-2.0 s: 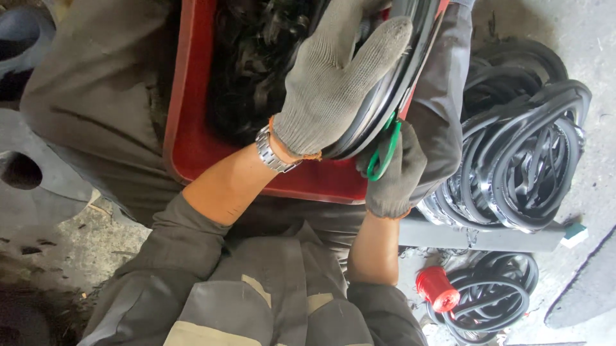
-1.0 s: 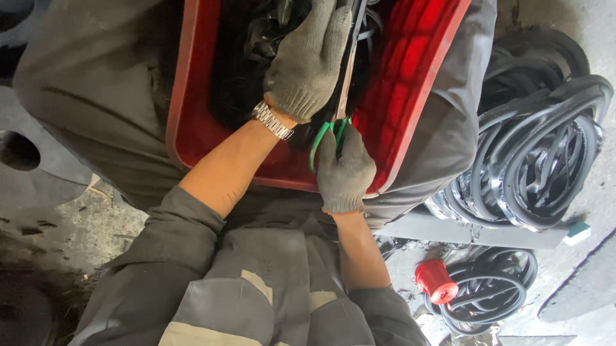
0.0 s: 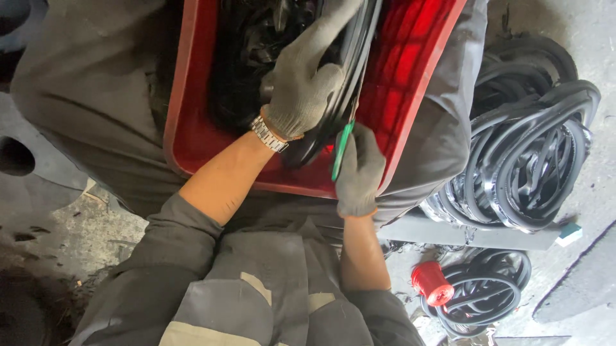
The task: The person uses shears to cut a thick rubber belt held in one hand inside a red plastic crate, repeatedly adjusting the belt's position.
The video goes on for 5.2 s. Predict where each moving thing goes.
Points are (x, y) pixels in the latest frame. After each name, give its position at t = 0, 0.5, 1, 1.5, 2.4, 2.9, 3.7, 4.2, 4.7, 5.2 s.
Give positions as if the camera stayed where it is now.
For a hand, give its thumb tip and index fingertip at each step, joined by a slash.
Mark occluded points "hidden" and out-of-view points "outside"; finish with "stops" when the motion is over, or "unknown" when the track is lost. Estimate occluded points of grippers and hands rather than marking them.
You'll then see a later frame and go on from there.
black rubber belt ring: (352, 62) (340, 67) (338, 67) (331, 66) (385, 64) (332, 43) (319, 38) (323, 37) (337, 25) (328, 35)
green-handled shears: (351, 120) (341, 132) (344, 99) (354, 54) (383, 95) (339, 126) (320, 108) (332, 82) (354, 43) (377, 88)
left hand: (336, 63)/(347, 5) (345, 31)/outside (342, 29)/outside (336, 27)/outside outside/(404, 24) (323, 29)/outside (314, 17)/outside (316, 24)/outside (326, 43)/outside (341, 83)/(320, 4)
right hand: (349, 133)/(343, 125) (338, 148)/(338, 140) (337, 116)/(343, 111) (356, 69)/(360, 72) (387, 96)/(369, 99) (337, 142)/(331, 136) (312, 126)/(322, 120) (323, 99)/(332, 96) (349, 59)/(354, 63) (364, 100)/(358, 103)

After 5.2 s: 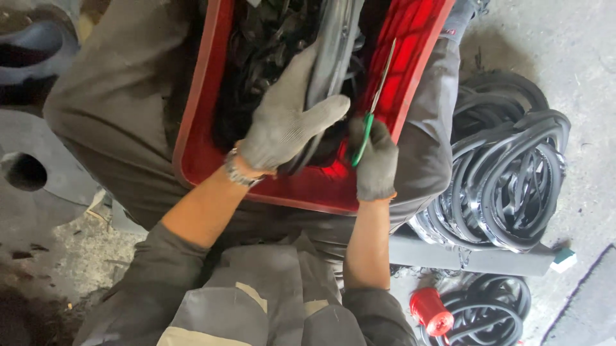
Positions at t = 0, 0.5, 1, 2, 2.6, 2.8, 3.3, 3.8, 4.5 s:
black rubber belt ring: (330, 62) (281, 82) (325, 75) (312, 143) (268, 83) (238, 78) (338, 72) (351, 67) (335, 69)
green-handled shears: (372, 111) (344, 111) (381, 138) (380, 193) (380, 132) (422, 121) (373, 158) (348, 165) (337, 164)
left hand: (341, 102)/(323, 38) (255, 183)/(259, 75) (251, 77)/(221, 46) (218, 81)/(234, 128) (188, 59)/(231, 106) (229, 53)/(273, 94) (328, 32)/(357, 55) (345, 3)/(374, 35) outside/(359, 17)
right hand: (360, 120)/(354, 123) (334, 113)/(331, 119) (376, 122)/(377, 124) (388, 195)/(372, 195) (384, 125)/(375, 120) (418, 112)/(398, 119) (364, 173)/(373, 170) (339, 185)/(353, 179) (328, 182)/(342, 169)

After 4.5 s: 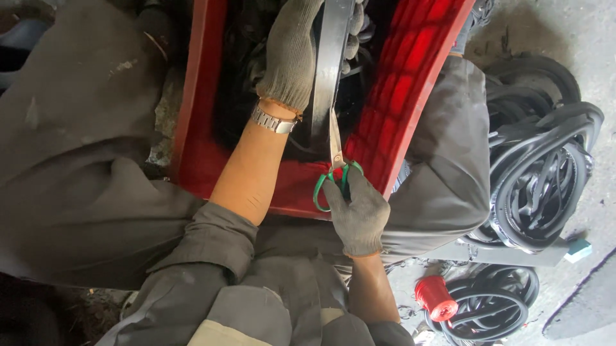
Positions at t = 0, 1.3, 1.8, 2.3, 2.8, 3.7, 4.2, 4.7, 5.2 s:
black rubber belt ring: (330, 62) (334, 63) (331, 64) (334, 64) (336, 64) (348, 59) (370, 63) (357, 64) (352, 72)
green-handled shears: (337, 161) (338, 149) (335, 153) (338, 148) (339, 145) (348, 133) (376, 111) (364, 135) (353, 160)
left hand: outside/(354, 4) outside/(356, 15) outside/(352, 15) outside/(352, 12) outside/(357, 16) outside/(370, 17) (361, 24)/(380, 11) (331, 18)/outside (349, 1)/(378, 21)
right hand: (329, 180)/(342, 166) (328, 163)/(341, 159) (327, 165)/(339, 156) (327, 162)/(343, 151) (327, 158)/(346, 147) (336, 150)/(347, 143) (364, 128)/(373, 124) (357, 155)/(363, 152) (347, 176)/(354, 169)

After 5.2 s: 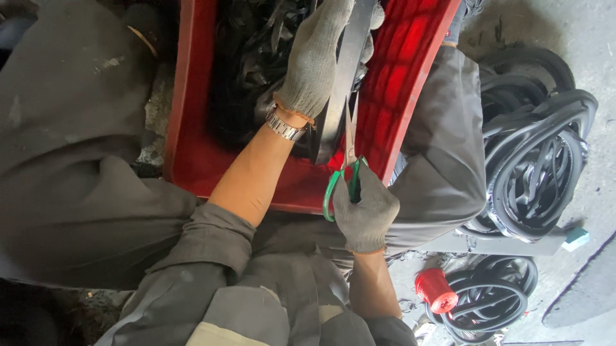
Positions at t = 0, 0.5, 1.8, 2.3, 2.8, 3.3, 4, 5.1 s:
black rubber belt ring: (346, 67) (348, 70) (355, 66) (354, 65) (349, 64) (351, 66) (353, 65) (362, 65)
green-handled shears: (349, 157) (346, 155) (355, 139) (361, 120) (352, 147) (356, 132) (363, 115) (364, 146)
left hand: outside/(372, 14) (342, 0)/(372, 20) (351, 7)/(378, 21) (349, 12)/(376, 21) (342, 8)/(373, 22) (345, 9)/(374, 21) (348, 12)/(375, 29) (354, 4)/(391, 29)
right hand: (344, 173)/(350, 166) (336, 173)/(351, 162) (344, 156)/(355, 151) (353, 137)/(361, 130) (343, 161)/(355, 150) (343, 146)/(357, 142) (354, 130)/(364, 126) (359, 169)/(354, 155)

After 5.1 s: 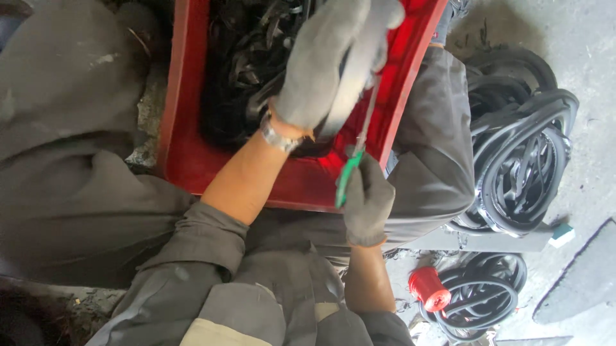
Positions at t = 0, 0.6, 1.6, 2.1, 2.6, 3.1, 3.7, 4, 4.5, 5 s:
black rubber belt ring: (358, 62) (344, 63) (346, 60) (345, 63) (351, 57) (353, 59) (352, 59) (352, 58) (335, 65) (335, 66)
green-handled shears: (360, 144) (346, 144) (350, 128) (353, 132) (348, 124) (359, 106) (348, 130) (356, 117) (341, 148) (338, 148)
left hand: (349, 1)/(386, 27) outside/(370, 9) (339, 9)/(370, 17) (335, 9)/(366, 22) (339, 11)/(366, 35) (344, 19)/(372, 33) (338, 11)/(369, 28) (344, 16)/(374, 35) outside/(356, 13) outside/(355, 14)
right hand: (355, 168)/(350, 154) (335, 161)/(348, 152) (337, 147)/(350, 144) (343, 151)/(353, 140) (332, 140)/(350, 135) (345, 125)/(360, 118) (334, 149)/(359, 133) (341, 136)/(365, 124) (332, 165)/(350, 149) (328, 163)/(347, 152)

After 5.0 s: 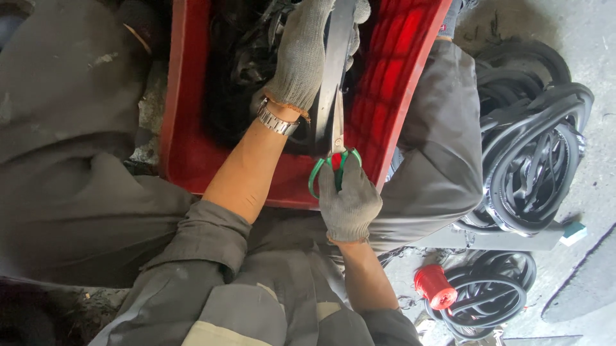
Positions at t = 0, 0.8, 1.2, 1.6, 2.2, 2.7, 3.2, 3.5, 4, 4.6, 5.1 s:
black rubber belt ring: (334, 62) (346, 58) (341, 58) (348, 54) (345, 56) (356, 58) (341, 66) (343, 72) (352, 62) (344, 58) (346, 59)
green-handled shears: (338, 146) (351, 123) (339, 140) (353, 109) (343, 131) (365, 95) (349, 139) (344, 156) (348, 149) (343, 139) (347, 131)
left hand: outside/(354, 9) outside/(365, 23) outside/(358, 17) (339, 1)/(366, 26) outside/(362, 26) (348, 6)/(374, 33) (328, 0)/(356, 13) outside/(372, 14) outside/(389, 8) outside/(366, 14) (338, 0)/(367, 18)
right hand: (327, 162)/(346, 150) (340, 142)/(353, 131) (327, 158)/(347, 145) (340, 127)/(354, 120) (330, 147)/(346, 139) (355, 114)/(363, 107) (348, 158)/(350, 146) (341, 175)/(348, 160) (338, 168)/(349, 156) (332, 155)/(344, 147) (334, 150)/(347, 143)

